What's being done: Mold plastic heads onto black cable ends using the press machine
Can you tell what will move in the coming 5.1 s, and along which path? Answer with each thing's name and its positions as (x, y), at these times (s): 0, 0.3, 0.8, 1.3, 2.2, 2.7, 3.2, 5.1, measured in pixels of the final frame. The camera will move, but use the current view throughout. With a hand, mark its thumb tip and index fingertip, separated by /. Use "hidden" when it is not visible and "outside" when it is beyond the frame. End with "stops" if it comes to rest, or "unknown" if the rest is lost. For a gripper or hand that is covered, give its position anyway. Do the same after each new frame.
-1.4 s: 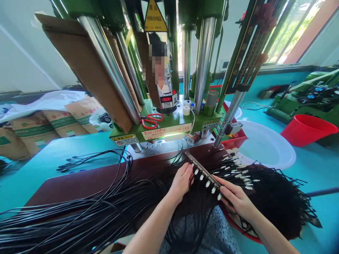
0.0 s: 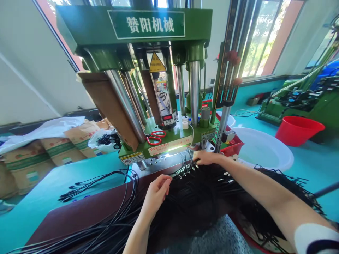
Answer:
bunch of black cables with molded heads: (183, 159) (183, 159) (183, 159) (183, 159) (176, 150) (170, 149) (169, 151) (179, 151)
left hand: (172, 179)/(173, 181) (177, 181)/(177, 183) (187, 180)/(187, 182) (188, 183)/(188, 186) (176, 154)/(173, 152) (180, 158)/(178, 156) (180, 159)/(179, 157) (189, 149)/(191, 150)

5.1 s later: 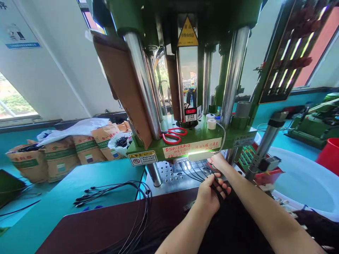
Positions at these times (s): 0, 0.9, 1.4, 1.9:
slotted metal fixture bar: (191, 205) (191, 205) (191, 205) (209, 210)
slotted metal fixture bar: hidden (196, 169) (206, 181) (203, 183)
bunch of black cables with molded heads: (208, 179) outside (79, 196) (108, 194)
left hand: (214, 173)/(218, 174) outside (84, 181)/(85, 183) (138, 186)/(138, 183)
right hand: (204, 147)/(202, 150) (215, 160)/(213, 163) (230, 178)/(223, 175) (227, 189)/(220, 190)

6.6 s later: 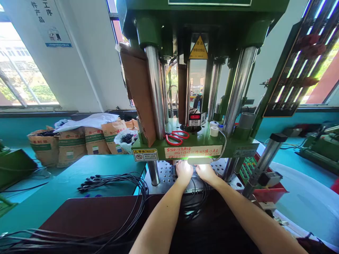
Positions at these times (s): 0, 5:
right hand: (198, 167)/(192, 167) outside

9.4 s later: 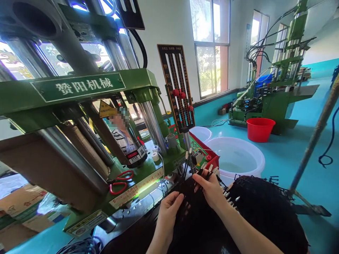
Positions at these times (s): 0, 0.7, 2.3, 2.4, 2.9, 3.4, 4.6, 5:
slotted metal fixture bar: hidden hidden hidden hidden (181, 201) (190, 209) (187, 208) (190, 205)
bunch of black cables: (191, 186) (191, 189) (190, 247) (175, 242) (177, 245) (192, 246) hidden (188, 250)
left hand: (185, 194)/(184, 199) (183, 205)/(183, 211) (190, 235)/(199, 244) (179, 233)/(186, 240) (178, 232)/(185, 237) (201, 232)/(200, 240) unknown
right hand: (194, 174)/(196, 178) (202, 168)/(202, 170) (172, 235)/(162, 242) (177, 189)/(172, 188) (196, 210)/(189, 210) (200, 218)/(195, 211) (202, 230)/(196, 215) (203, 224)/(199, 211)

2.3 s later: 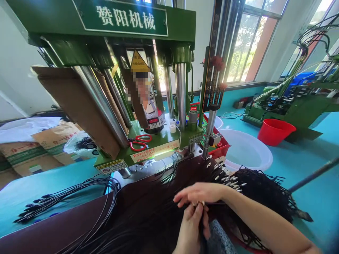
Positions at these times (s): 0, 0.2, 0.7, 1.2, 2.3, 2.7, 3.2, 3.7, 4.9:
slotted metal fixture bar: hidden hidden (191, 173) (199, 181) (196, 180) (200, 178) (195, 182) (196, 181) (193, 184)
bunch of black cables: (198, 207) (185, 200) (185, 203) (198, 208) hidden (195, 209) (194, 209) (194, 213) (191, 219)
left hand: (201, 199)/(204, 208) (191, 195)/(193, 201) (189, 194)/(192, 199) (209, 200)/(205, 205) unknown
right hand: (186, 195)/(174, 197) (188, 163)/(183, 161) (204, 183)/(197, 181) (209, 190)/(202, 184) (209, 199)/(203, 186) (212, 195)/(206, 185) (209, 200)/(202, 188) (210, 198)/(203, 188) (209, 199)/(202, 190)

